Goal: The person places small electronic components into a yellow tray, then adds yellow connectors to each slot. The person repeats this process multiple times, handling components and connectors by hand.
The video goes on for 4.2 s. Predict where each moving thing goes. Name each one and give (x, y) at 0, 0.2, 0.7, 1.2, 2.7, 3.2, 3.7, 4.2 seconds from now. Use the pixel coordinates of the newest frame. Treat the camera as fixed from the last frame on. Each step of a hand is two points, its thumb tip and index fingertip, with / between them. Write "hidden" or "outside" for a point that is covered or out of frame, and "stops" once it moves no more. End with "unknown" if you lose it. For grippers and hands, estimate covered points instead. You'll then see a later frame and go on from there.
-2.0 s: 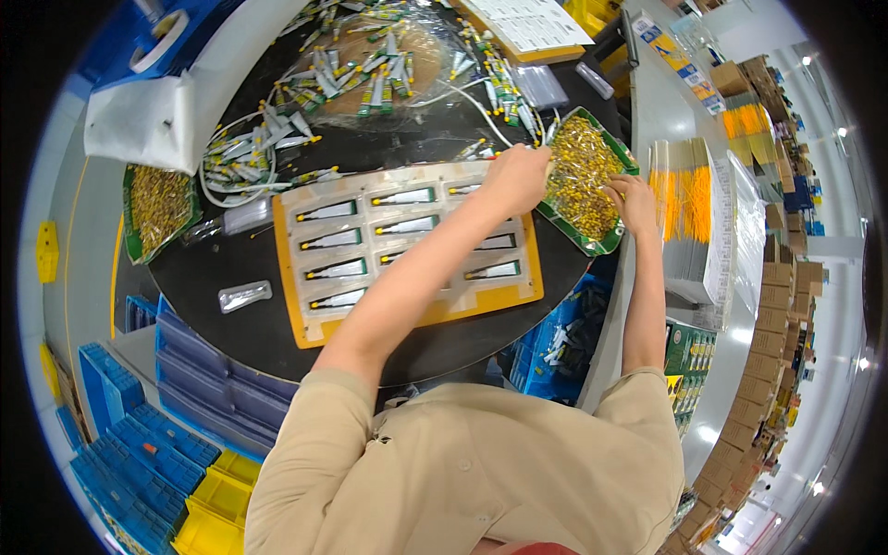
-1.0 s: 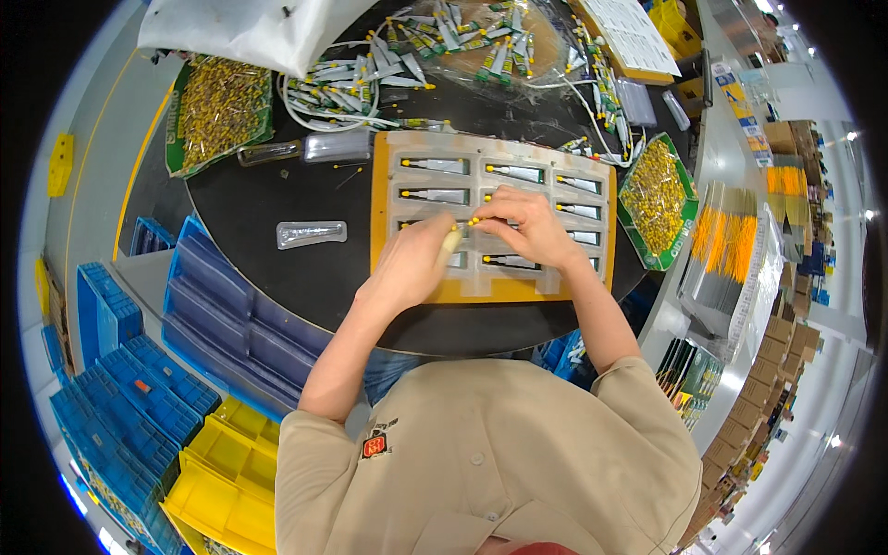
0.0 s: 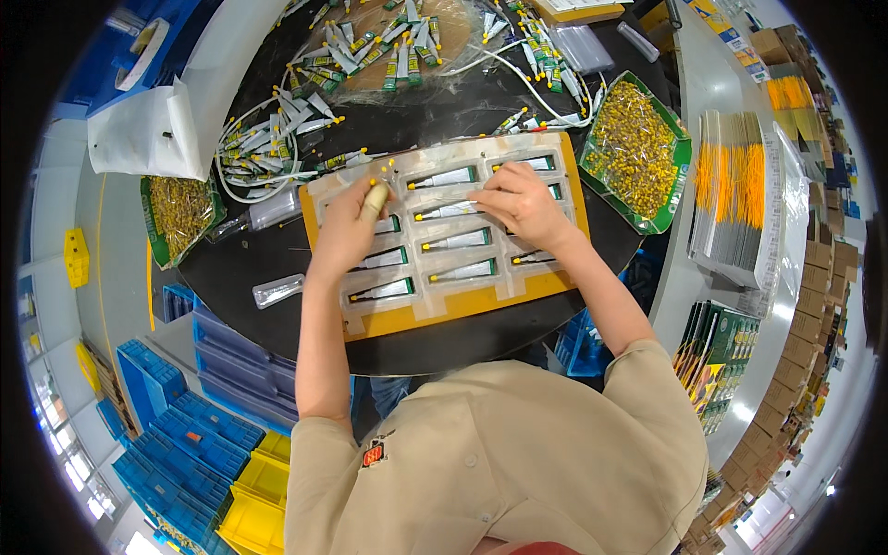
bunch of yellow-headed pins: (379, 175) (410, 205) (456, 221) hidden hidden hidden hidden hidden
left hand: (382, 189)/(387, 201) (415, 209)/(428, 222) (447, 237)/(449, 234) (167, 208)/(169, 205) (379, 300)/(386, 287) (373, 290)/(376, 278) (345, 258)/(350, 242) (336, 222)/(354, 189)
right hand: (479, 208)/(474, 195) (471, 186)/(467, 174) (483, 220)/(476, 209) (481, 246)/(475, 235) (523, 226)/(524, 218) (403, 233)/(405, 229) (494, 246)/(498, 243) (553, 179)/(556, 170)

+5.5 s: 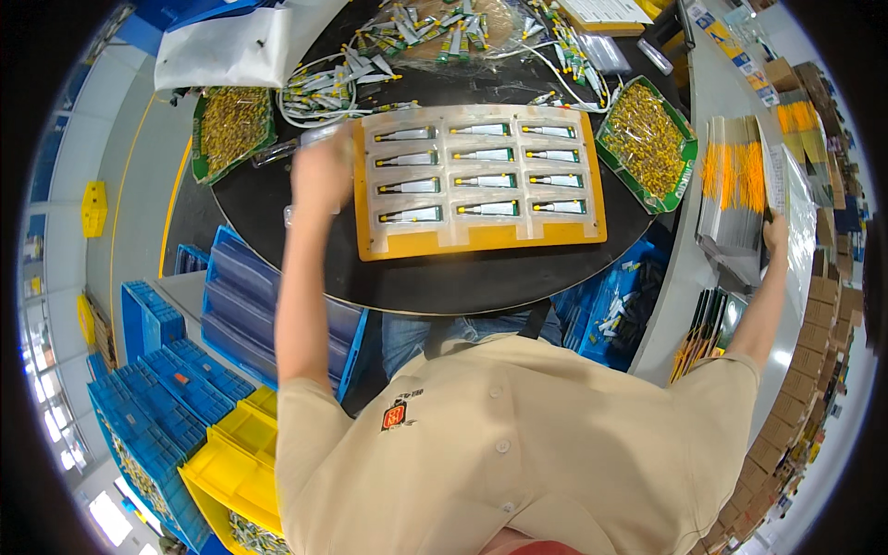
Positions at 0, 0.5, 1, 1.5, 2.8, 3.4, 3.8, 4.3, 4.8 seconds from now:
yellow slotted tray: (479, 180) (479, 180) (479, 180) (405, 186) hidden hidden hidden hidden hidden
yellow slotted tray: (604, 17) (604, 17) (604, 17) (616, 44) (472, 179) stops
white printed backing card: (777, 208) (514, 175) (481, 201) (399, 199) hidden hidden hidden hidden hidden
white printed backing card: (608, 10) (608, 10) (608, 10) (625, 33) (454, 191) (769, 270) (723, 372) (735, 355) (735, 355)
small stack of clear plastic blisters: (653, 55) (653, 55) (653, 55) (669, 114) (315, 244) (294, 217) (425, 238) (414, 218) (398, 210)
green box of yellow pins: (647, 142) (647, 142) (647, 142) (603, 200) (239, 151) stops
left hand: (342, 151)/(348, 128) (275, 104)/(240, 91) (460, 191)/(457, 150) (404, 149)/(396, 112) (346, 291)/(354, 309) (304, 222)/(298, 208) (427, 205)/(428, 210) (416, 191)/(404, 201) (393, 192)/(388, 201)
right hand: (772, 218)/(771, 205) (584, 270)/(568, 261) (686, 193)/(676, 188) (621, 248)/(608, 236) (462, 177)/(441, 151) (793, 389)/(790, 383) (719, 440)/(715, 452) (439, 209)/(434, 193) (411, 155)/(411, 146)

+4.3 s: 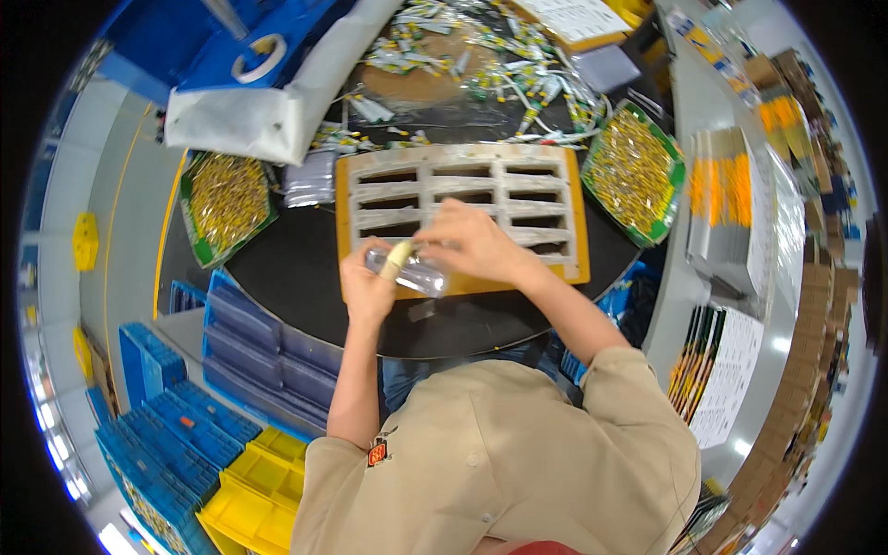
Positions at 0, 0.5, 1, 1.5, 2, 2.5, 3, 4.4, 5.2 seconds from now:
small stack of clear plastic blisters: (408, 271) (391, 262) (390, 306) (453, 254) (446, 262) (478, 314) (504, 238) (302, 252) (302, 252)
small glue tube with yellow cap: hidden hidden hidden hidden hidden hidden hidden (516, 106) (529, 173)
left hand: (409, 244)/(397, 254) (386, 244)/(381, 253) (390, 285)/(385, 291) (454, 243)/(447, 243) (450, 235)/(438, 251) (481, 313)/(474, 307) (508, 224)/(501, 229) (295, 235)/(276, 224) (364, 133)/(369, 117)
right hand: (432, 260)/(426, 245) (400, 205)/(400, 196) (401, 272)/(393, 258) (470, 169)/(465, 156) (471, 253)/(464, 243) (480, 257)/(483, 247) (533, 186)/(529, 172) (528, 117)/(527, 108) (493, 95)/(486, 82)

